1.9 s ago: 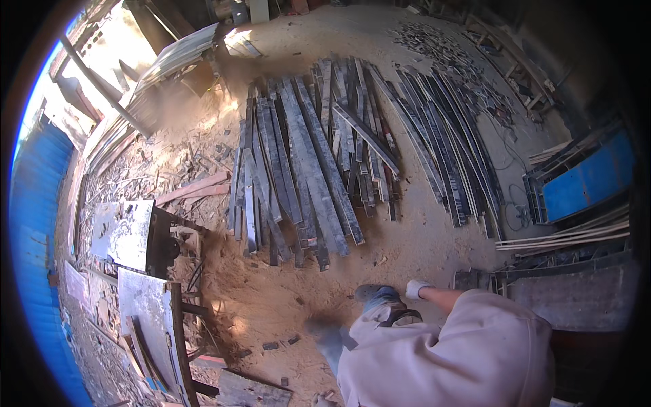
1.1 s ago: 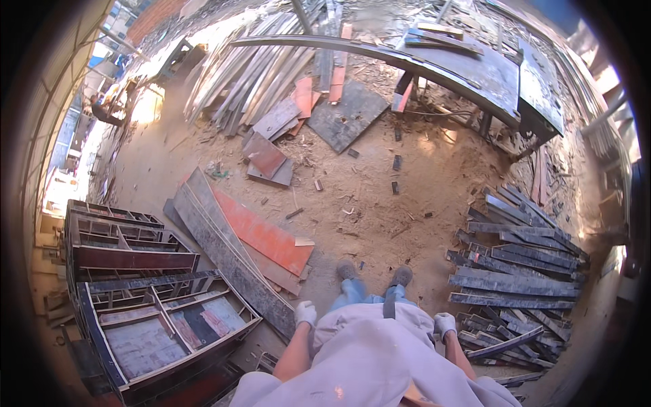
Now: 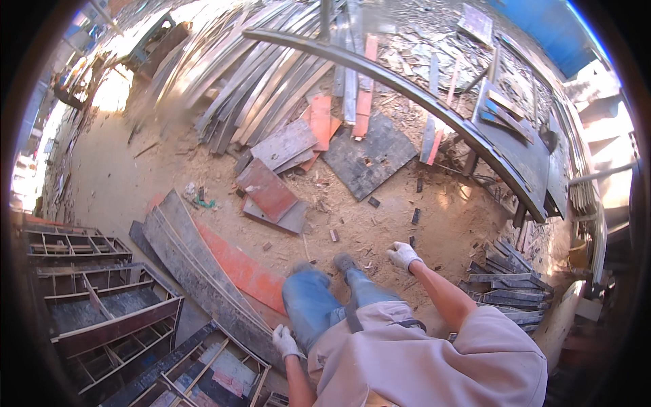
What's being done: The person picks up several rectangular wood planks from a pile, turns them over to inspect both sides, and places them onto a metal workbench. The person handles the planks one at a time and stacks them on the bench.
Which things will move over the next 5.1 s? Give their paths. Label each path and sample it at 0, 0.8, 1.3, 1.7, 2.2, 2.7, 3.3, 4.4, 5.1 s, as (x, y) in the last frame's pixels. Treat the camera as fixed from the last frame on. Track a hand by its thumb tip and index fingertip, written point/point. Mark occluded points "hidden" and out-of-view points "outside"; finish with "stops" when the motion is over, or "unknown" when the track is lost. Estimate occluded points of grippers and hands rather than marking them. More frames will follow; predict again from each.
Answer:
reddish-brown board with white patch: (267, 189) (267, 189) (253, 206) (259, 219) (258, 223) (260, 224) (258, 222) (253, 229) (256, 230)
small grey board with red underside: (284, 217) (284, 217) (284, 217) (274, 206) (266, 215) (271, 210) (269, 218) (264, 236) (264, 241)
dark pink board: hidden (255, 209) (255, 209) (255, 209) (255, 209) (255, 209) (255, 209) (272, 226) (271, 236)
left hand: (284, 327)/(280, 325) (266, 235)/(266, 236) (267, 214)/(262, 221) (269, 227)/(266, 228) (271, 228)/(270, 230) (276, 229)/(274, 231) (264, 222)/(265, 231) stops
right hand: (387, 253)/(388, 253) (288, 200)/(301, 188) (270, 218)/(273, 215) (282, 202)/(288, 193) (275, 215)/(279, 211) (281, 207)/(284, 203) (283, 218)/(278, 210) (283, 222)/(285, 219) (286, 218)/(290, 212)

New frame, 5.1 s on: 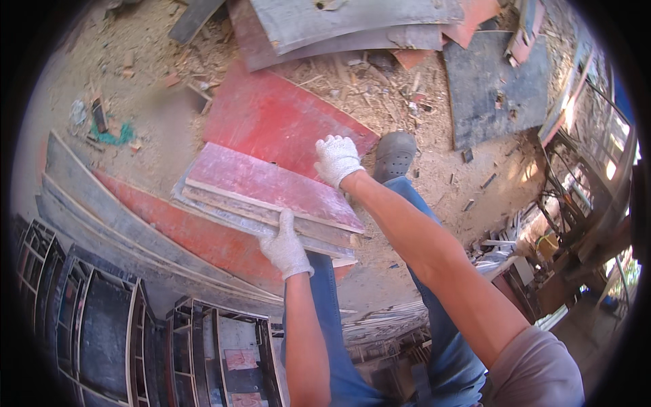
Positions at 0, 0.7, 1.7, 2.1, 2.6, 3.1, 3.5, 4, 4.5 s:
reddish-brown board with white patch: (259, 228) (260, 228) (260, 224) (262, 224) (275, 198) (288, 175) (286, 161) stops
small grey board with red underside: (267, 216) (267, 216) (269, 211) (270, 211) (279, 189) (302, 163) hidden hidden hidden
dark pink board: (273, 185) (278, 184) (273, 183) (284, 188) (286, 180) (313, 122) stops
large grey board with hole: (351, 18) (351, 18) (315, 56) (297, 137) (289, 161) (301, 74) stops
purple board with blue underside: (336, 44) (336, 44) (336, 44) (336, 44) (336, 44) (333, 15) (409, 105) (439, 225) (405, 267)
left hand: (286, 212)/(267, 210) (285, 210)/(268, 207) (289, 207)/(265, 208) (291, 202)/(269, 202) (303, 193)/(260, 196) (322, 185)/(274, 186) (331, 143)/(334, 128) (385, 257)/(372, 226) (350, 296)/(334, 266)
right hand: (317, 164)/(323, 142) (346, 141)/(348, 120) (357, 60)/(363, 45) (328, 171)/(330, 158) (320, 138)/(320, 113) (410, 58)/(405, 66) (450, 214)/(433, 205) (415, 265)/(421, 245) (384, 298)/(387, 280)

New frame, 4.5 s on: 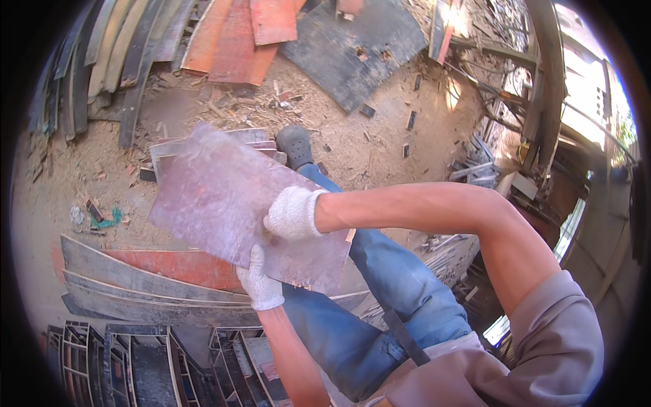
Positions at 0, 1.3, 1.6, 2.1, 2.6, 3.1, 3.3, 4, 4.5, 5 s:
purple board with blue underside: (249, 207) (292, 253) (295, 214) (294, 201) (278, 189) (276, 205) (286, 212) (332, 205) (284, 229) (223, 182)
left hand: (257, 246)/(246, 233) (242, 266)/(255, 257) (250, 264)/(246, 250) (269, 252)/(269, 258) (279, 241)/(249, 237) (278, 253)/(254, 238) (277, 261)/(252, 239) (293, 240)/(271, 225) (263, 259)/(245, 250) (221, 213)/(211, 212)
right hand: (278, 239)/(282, 228) (316, 224)/(296, 186) (318, 147)/(313, 157) (352, 191)/(338, 203) (352, 256)/(348, 244) (371, 249)/(384, 204) (381, 226)/(388, 212) (425, 221)/(422, 226) (372, 191)/(370, 184) (286, 41)/(314, 37)

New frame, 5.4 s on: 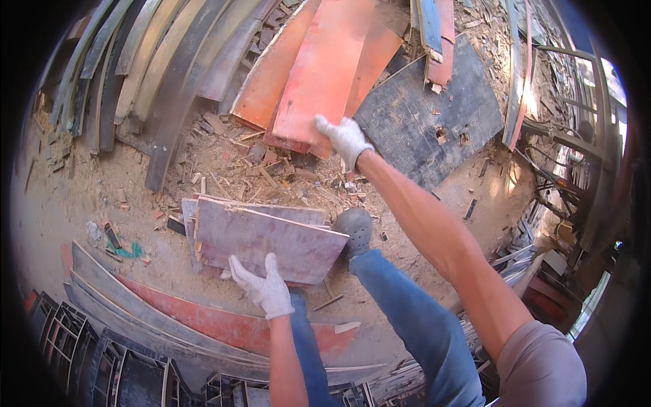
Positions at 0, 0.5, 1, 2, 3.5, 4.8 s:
narrow orange plank: (320, 71) (298, 88) (283, 225) outside (272, 235) (272, 235)
narrow red plank: (280, 137) (336, 59) (303, 192) (333, 369) (261, 219) (261, 219)
wide orange board: (275, 76) (275, 76) (327, 53) (481, 325) (461, 286) (594, 332)
worn pinkish-red plank: hidden hidden hidden (463, 53) (374, 59) hidden
left hand: (271, 253)/(231, 253) (291, 141)/(280, 138) (283, 312)/(287, 278) outside (316, 117)/(280, 84) unknown
right hand: (317, 116)/(322, 124) (308, 128)/(314, 133) (318, 111)/(320, 115) (485, 350)/(477, 336) (476, 341)/(464, 330) (564, 375)/(564, 362)

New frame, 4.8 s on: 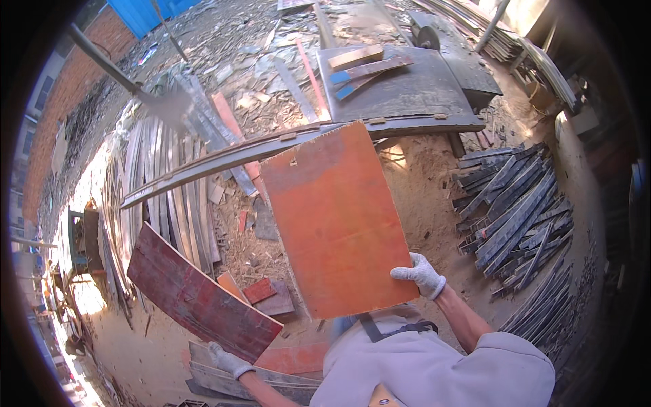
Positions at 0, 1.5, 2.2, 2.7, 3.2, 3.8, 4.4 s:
wide orange board: (339, 222) (445, 90) (438, 90) (435, 91) (432, 82) (432, 72) (432, 62)
worn pinkish-red plank: (198, 295) (377, 55) stops
metal sliding saw table with fence: (392, 92) (392, 92) (392, 92) (396, 86) (397, 75) (400, 67) (399, 61)
left hand: (210, 341)/(211, 337) (438, 114)/(430, 115) (440, 120)/(428, 111) (434, 122)/(425, 115) (428, 109)/(421, 104) (425, 96)/(418, 92) (423, 83)/(418, 82)
right hand: (392, 271)/(386, 260) (474, 113)/(472, 110) (468, 121)/(467, 113) (468, 122)/(467, 116) (472, 124)/(467, 113) (467, 110)/(462, 101) (460, 96)/(457, 89)

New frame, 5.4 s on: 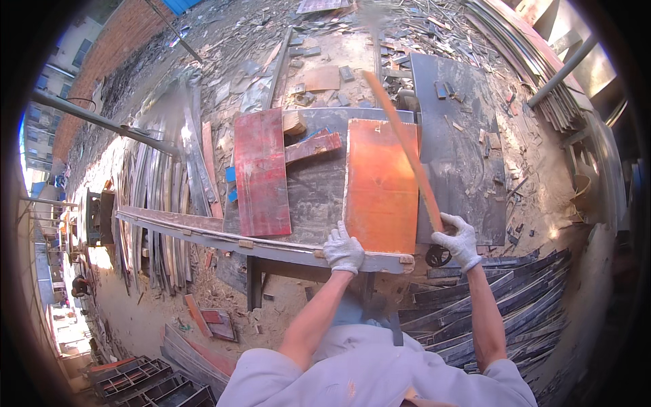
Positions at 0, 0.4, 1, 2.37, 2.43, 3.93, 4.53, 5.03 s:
wide orange board: (380, 187) (391, 195) (408, 204) (407, 191) (407, 191) (405, 192) (413, 196) (430, 201)
thin orange wood strip: (407, 153) (290, 176) (290, 176) (290, 176) (290, 176) (290, 176) (290, 176) hidden
thin orange wood strip: hidden hidden hidden hidden hidden (462, 195) (304, 167) (304, 167)
metal sliding saw table with fence: (315, 191) (339, 191) (339, 191) (339, 201) (340, 201) (335, 202) (346, 195) (346, 195)
left hand: (351, 239)/(336, 223) (357, 255)/(343, 238) (379, 265)/(370, 253) (372, 245)/(370, 235) (372, 243)/(370, 233) (380, 251)/(370, 231) (388, 262)/(379, 245) (411, 267)/(404, 256)
right hand: (434, 237)/(441, 217) (418, 250)/(433, 232) (437, 268)/(443, 247) (434, 256)/(437, 240) (433, 254)/(437, 238) (462, 273)/(463, 259) (434, 264)/(442, 240) (451, 271)/(454, 249)

